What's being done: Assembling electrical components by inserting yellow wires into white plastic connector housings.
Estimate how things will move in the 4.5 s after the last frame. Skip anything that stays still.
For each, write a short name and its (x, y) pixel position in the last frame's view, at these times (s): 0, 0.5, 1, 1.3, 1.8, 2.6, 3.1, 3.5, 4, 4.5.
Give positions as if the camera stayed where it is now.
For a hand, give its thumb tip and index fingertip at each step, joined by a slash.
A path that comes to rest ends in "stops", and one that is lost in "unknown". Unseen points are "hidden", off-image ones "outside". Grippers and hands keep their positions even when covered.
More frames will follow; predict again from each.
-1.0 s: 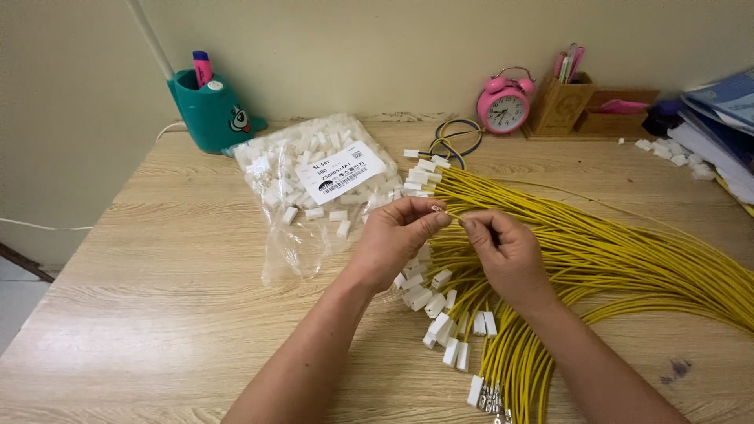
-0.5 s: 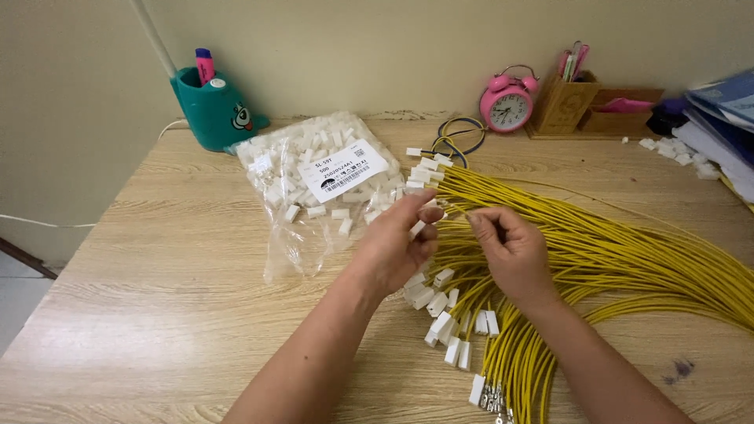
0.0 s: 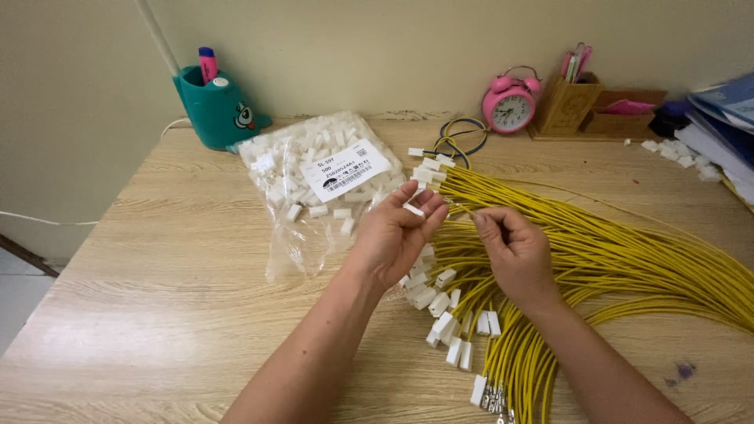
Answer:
white plastic connector housing: (413, 211) (421, 203) (428, 202) (430, 205) (429, 209) (425, 210) (429, 213) (431, 213) (438, 216) (440, 216)
yellow wire with metal terminal: (468, 212) (469, 213) (467, 214) (467, 213) (462, 218) (459, 224) stops
left hand: (422, 223)/(416, 186) (428, 212)/(426, 186) (432, 212)/(433, 187) (425, 208)/(430, 187) (427, 212)/(428, 188) (422, 211)/(420, 185) (424, 211)/(420, 187) (427, 211)/(421, 192) (435, 207)/(433, 199) (441, 215)/(437, 203)
right hand: (485, 210)/(472, 219) (486, 211)/(473, 219) (483, 213)/(471, 218) (483, 213)/(469, 220) (471, 216)/(464, 219) (465, 224)/(464, 224) stops

